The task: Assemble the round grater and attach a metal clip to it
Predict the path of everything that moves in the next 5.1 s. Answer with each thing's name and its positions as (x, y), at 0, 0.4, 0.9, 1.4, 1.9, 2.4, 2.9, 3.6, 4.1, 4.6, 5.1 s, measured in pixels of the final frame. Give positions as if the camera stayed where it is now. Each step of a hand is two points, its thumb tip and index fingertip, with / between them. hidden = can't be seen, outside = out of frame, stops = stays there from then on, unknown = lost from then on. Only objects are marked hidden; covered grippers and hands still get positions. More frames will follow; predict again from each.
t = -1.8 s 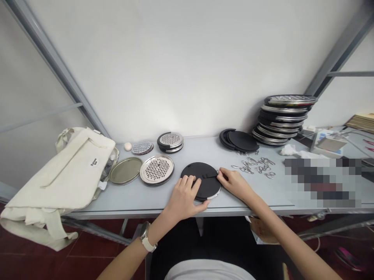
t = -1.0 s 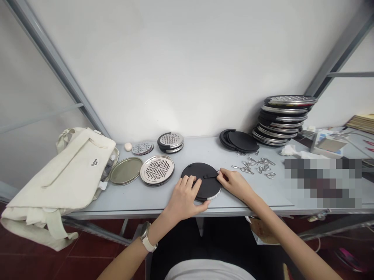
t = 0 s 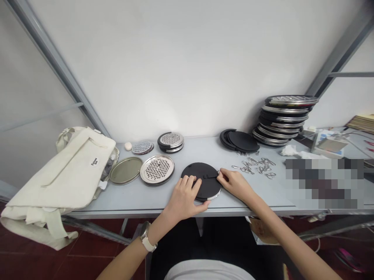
right hand: (218, 174)/(225, 182) (218, 174)/(224, 181) (222, 168)/(220, 171) (220, 171)/(215, 170) (221, 177)/(218, 174) (219, 177)/(218, 174) (218, 177)/(219, 173) (220, 170)/(218, 167) (219, 170)/(212, 170) (219, 175)/(215, 172) (218, 175)/(217, 172)

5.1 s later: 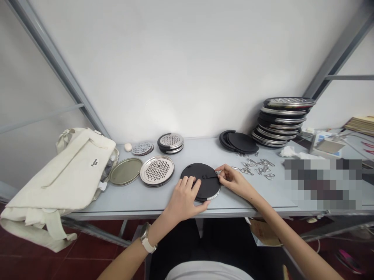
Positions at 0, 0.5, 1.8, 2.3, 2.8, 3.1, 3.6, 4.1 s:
right hand: (218, 176)/(217, 173) (218, 176)/(218, 173) (222, 168)/(223, 173) (220, 169)/(220, 169) (218, 172)/(213, 171) stops

